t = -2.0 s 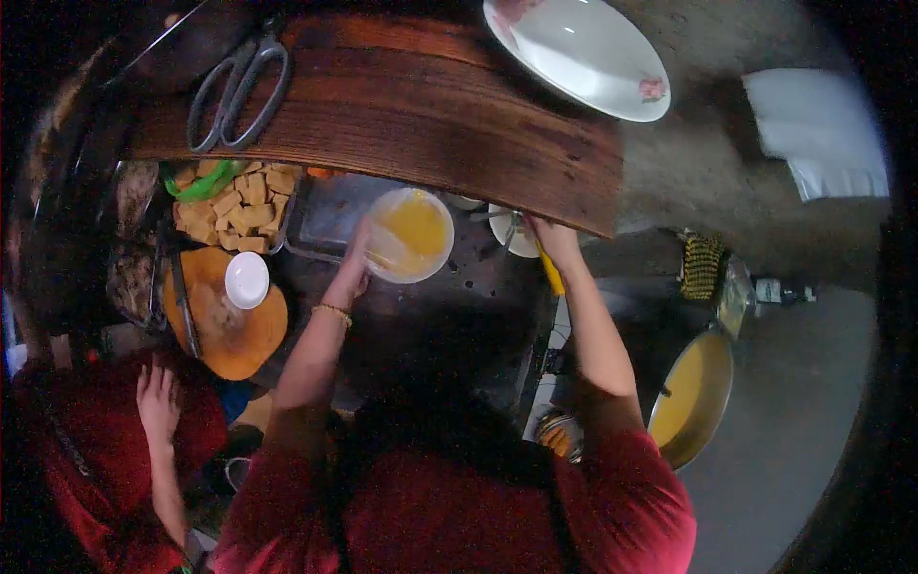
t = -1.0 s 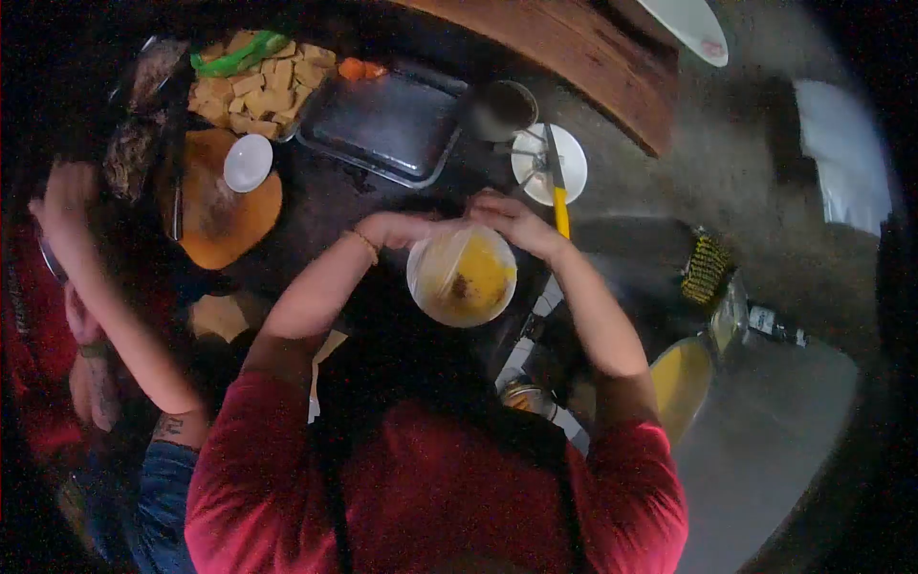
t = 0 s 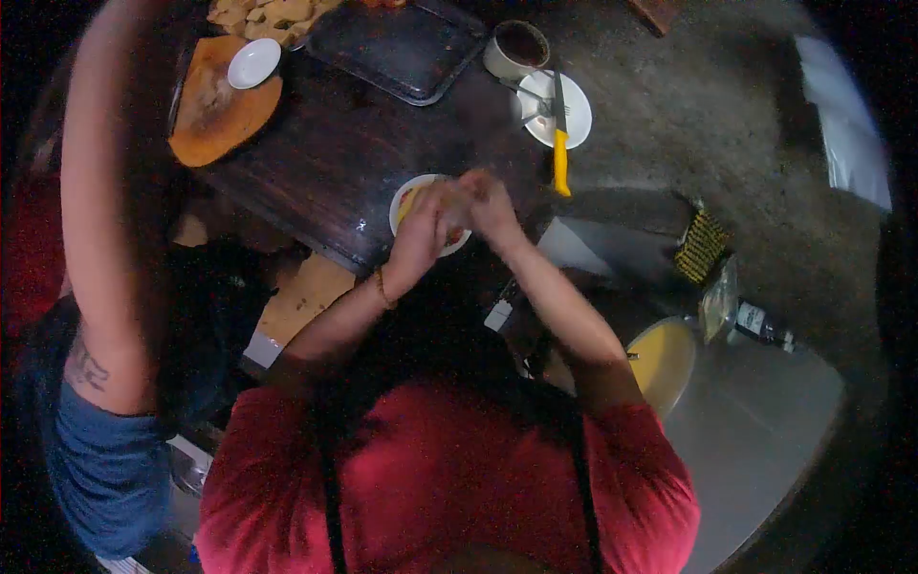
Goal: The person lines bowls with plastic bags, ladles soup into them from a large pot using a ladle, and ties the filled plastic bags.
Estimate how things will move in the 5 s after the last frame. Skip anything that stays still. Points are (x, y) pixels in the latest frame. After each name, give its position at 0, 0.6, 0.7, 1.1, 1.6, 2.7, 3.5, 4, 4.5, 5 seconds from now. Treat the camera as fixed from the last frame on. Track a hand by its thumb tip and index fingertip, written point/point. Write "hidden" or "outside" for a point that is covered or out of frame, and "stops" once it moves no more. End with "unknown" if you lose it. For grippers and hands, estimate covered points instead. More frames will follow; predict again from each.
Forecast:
clear plastic bag: (435, 211) (429, 216) (423, 213) (430, 218) (454, 198) (445, 213) (450, 213) (467, 211) (450, 215) (463, 233)
left hand: (447, 213)/(445, 183) (414, 219)/(409, 188) (421, 216)/(410, 184) (455, 217)/(455, 198) (442, 214)/(448, 209) (414, 199)/(437, 207) (421, 206)/(442, 211) (449, 223)/(449, 218) (435, 239)/(449, 235) (458, 203)/(462, 194)
right hand: (460, 182)/(462, 179) (429, 235)/(414, 200) (431, 226)/(419, 203) (442, 218)/(425, 205) (480, 185)/(471, 195) (457, 218)/(453, 225) (448, 230)/(457, 219) (455, 233)/(461, 229) (433, 235)/(435, 206) (464, 222)/(460, 201)

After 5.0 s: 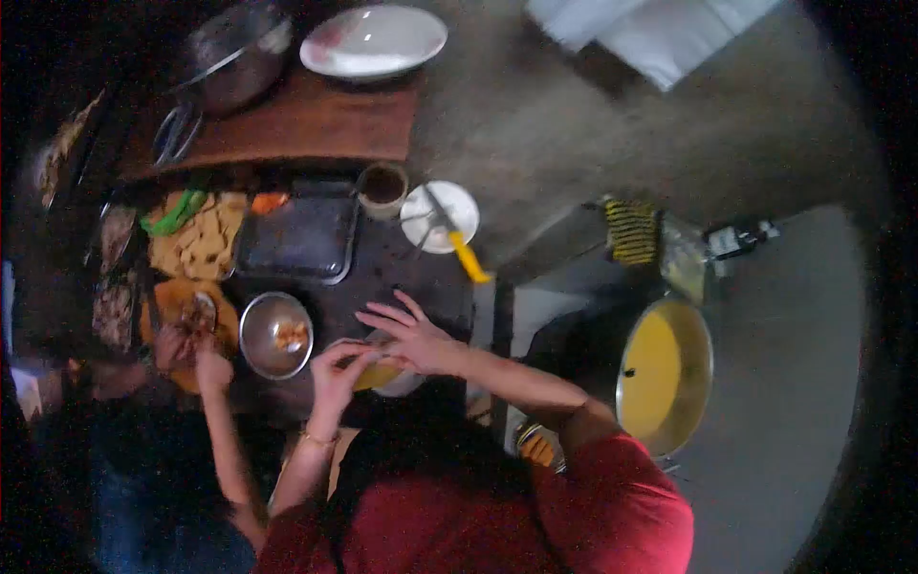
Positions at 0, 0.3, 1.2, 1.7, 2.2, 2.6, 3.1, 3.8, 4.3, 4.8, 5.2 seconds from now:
white floral bowl: (394, 370) (394, 370) (394, 370) (394, 370) (394, 370) (394, 370) (394, 370) (394, 370) (436, 369) (489, 354) (451, 337)
clear plastic bag: (376, 370) (374, 321) (383, 327) stops
clear plastic bag: hidden hidden outside (593, 43) (398, 359) (378, 379) (364, 373) (400, 325) (420, 295) (501, 325) (455, 326)
left hand: (372, 350)/(373, 342) (363, 326)/(364, 320) (381, 287)/(376, 261) (409, 279)/(400, 247) (378, 307)/(385, 308) (319, 317)/(347, 323) (299, 289)/(296, 288) (341, 354)/(345, 341) (387, 322)/(385, 278) (498, 388)/(533, 358) (448, 368)/(450, 357)
right hand: (390, 357)/(378, 346) (614, 79)/(623, 71) (611, 10)/(614, 16) (520, 126)/(518, 117) (401, 399)/(388, 377) (425, 343)/(400, 313) (384, 317)/(387, 313) (434, 285)/(448, 282) (463, 370)/(471, 354) (526, 362)/(539, 345) (474, 358)/(470, 358)

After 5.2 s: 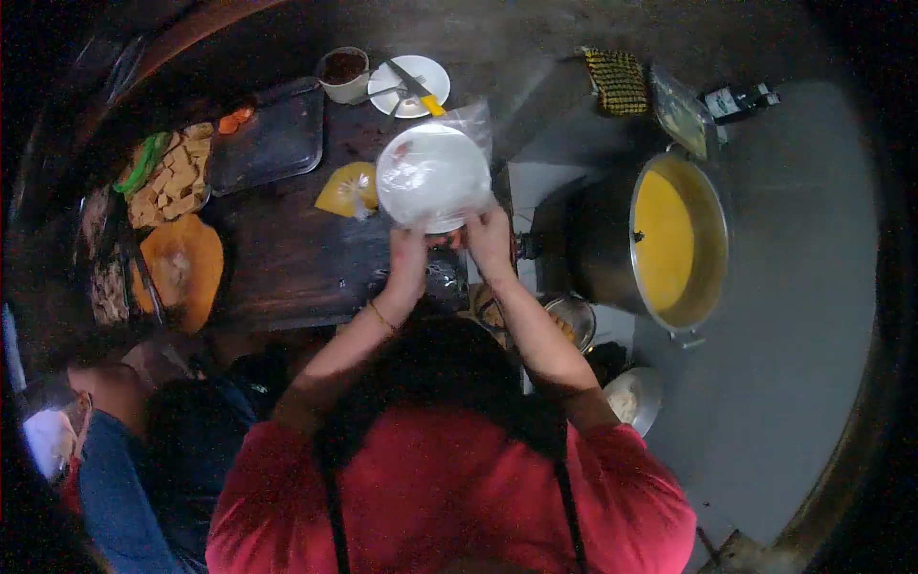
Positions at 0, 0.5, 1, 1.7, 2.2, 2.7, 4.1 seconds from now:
white floral bowl: (432, 178) (429, 175) (526, 148) (579, 156) (607, 161) (642, 150) (659, 186)
clear plastic bag: (436, 169) (432, 161) (505, 144) (556, 149) (589, 154) (611, 140) (632, 173)
long metal ladle: (638, 237) (638, 237) (638, 237) (706, 248) (731, 241) (728, 266) (746, 323)
left hand: (434, 213)/(436, 203) (401, 196)/(413, 181) (453, 123)/(479, 129) unknown
right hand: (464, 206)/(461, 208) (408, 228)/(406, 215) (559, 205)/(579, 170) (733, 236)/(725, 245) (766, 248)/(761, 248) (760, 264)/(754, 264) (789, 398)/(774, 404)

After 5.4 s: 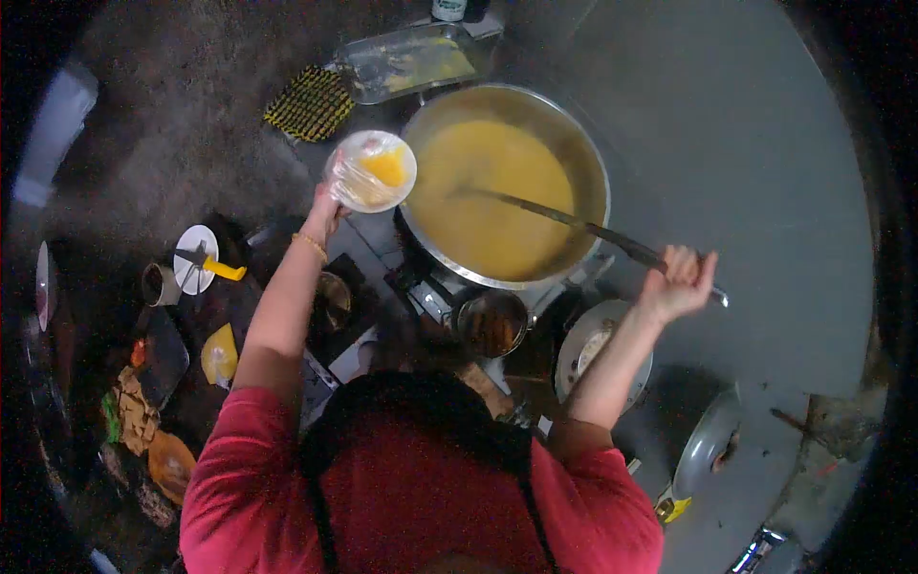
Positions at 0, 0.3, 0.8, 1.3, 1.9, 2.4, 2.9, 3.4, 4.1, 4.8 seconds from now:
white floral bowl: (373, 171) (416, 170) (452, 148) (377, 162) (452, 167) (421, 162) (227, 294) (173, 377) (168, 356) (167, 347)
clear plastic bag: (369, 172) (411, 171) (447, 149) (374, 164) (449, 167) (414, 166) (221, 299) (167, 380) (162, 359) (162, 352)
long metal ladle: (581, 225) (634, 224) (692, 212) (573, 222) (650, 229) (657, 183) (466, 162) (488, 151) stops
small metal spoon: hidden hidden hidden hidden hidden hidden (158, 302) (160, 291) (179, 286) (152, 310)
left hand: (344, 165)/(353, 176) (388, 161)/(396, 170) (416, 139)/(429, 145) (346, 148)/(358, 158) (421, 155)/(432, 165) (373, 162)/(393, 161) (187, 303)/(196, 288) (144, 390)/(157, 378) (141, 373)/(154, 363) (145, 362)/(156, 354)
right hand: (716, 253)/(694, 283) (800, 366)/(770, 385) (787, 485)/(760, 473) (693, 236)/(674, 267) (811, 423)/(784, 435) (770, 328)/(737, 341) (338, 194)/(353, 183) (155, 284)/(157, 274) (170, 255)/(169, 260) (145, 297)/(144, 295)

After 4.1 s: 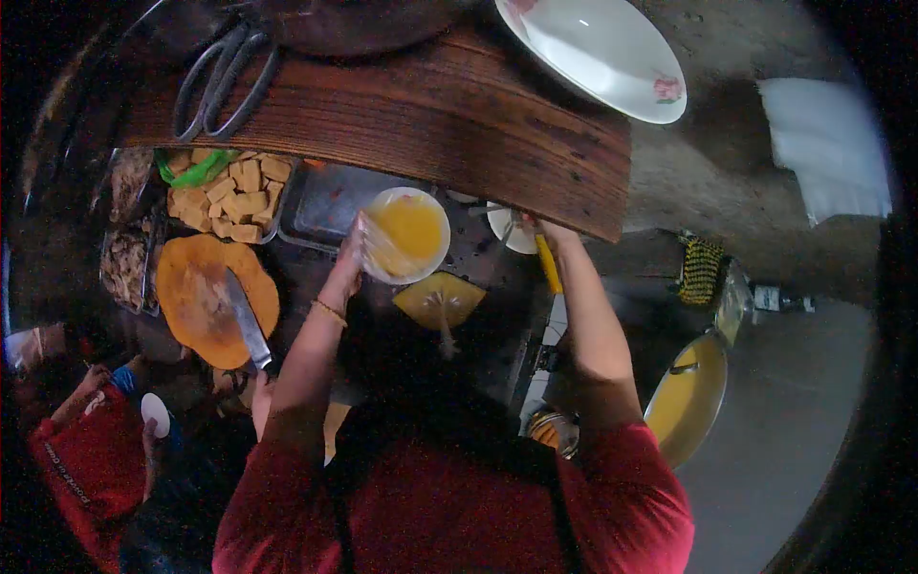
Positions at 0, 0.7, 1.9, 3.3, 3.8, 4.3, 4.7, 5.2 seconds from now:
white floral bowl: (403, 235) (410, 227) (459, 445) (450, 393) stops
clear plastic bag: (400, 235) (406, 230) (464, 456) (455, 435) (449, 421) (457, 410) stops
left hand: (358, 213)/(369, 212) (376, 209)/(383, 207) (425, 422)/(451, 408) (449, 440)/(438, 426) (457, 394)/(453, 376) (458, 419)/(456, 413) (448, 422)/(454, 416) (437, 409)/(438, 399)
right hand: (538, 186)/(531, 188) (516, 206)/(514, 199) (481, 406)/(490, 407) (448, 414)/(427, 405) (444, 416)/(436, 410) (472, 379)/(476, 377) (421, 397)/(431, 383) (443, 413)/(430, 412)

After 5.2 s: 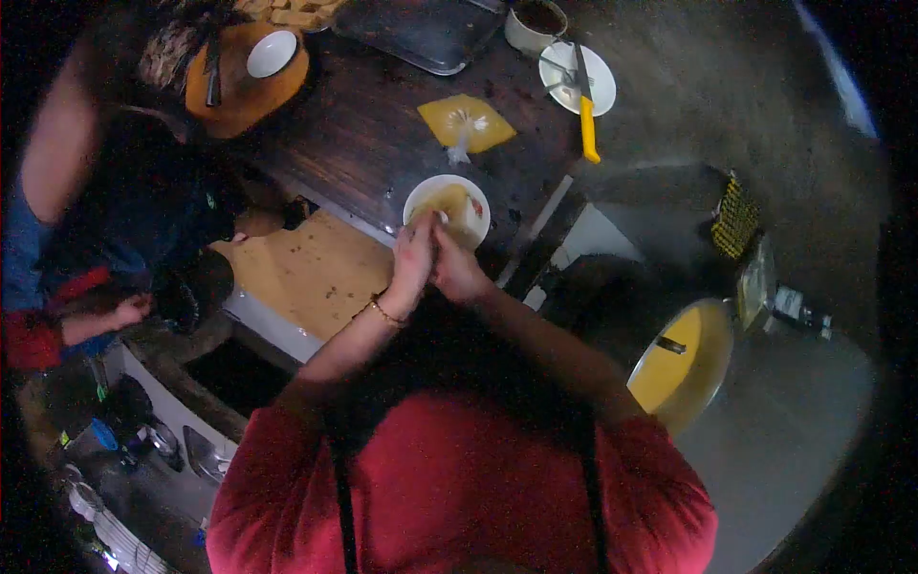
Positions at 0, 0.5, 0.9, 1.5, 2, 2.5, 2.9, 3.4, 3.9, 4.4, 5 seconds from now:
clear plastic bag: (443, 210) (445, 219) (445, 235) (460, 216) (456, 221) (442, 241) (406, 161) (411, 114) (399, 112) (399, 112) hidden
clear plastic bag: hidden hidden hidden hidden hidden hidden hidden hidden hidden (617, 104) (409, 212)
left hand: (427, 211)/(431, 212) (419, 204)/(442, 213) (440, 226)/(452, 219) (454, 231)/(457, 217) (456, 209)/(459, 205) (450, 231)/(456, 229) (402, 114)/(405, 108) (427, 86)/(426, 63) (569, 103)/(580, 82) (659, 95)/(651, 62) (344, 181)/(356, 175)
right hand: (432, 218)/(416, 222) (463, 224)/(461, 221) (462, 223)/(456, 201) (458, 224)/(467, 222) (456, 217)/(466, 209) (448, 232)/(437, 191) unknown

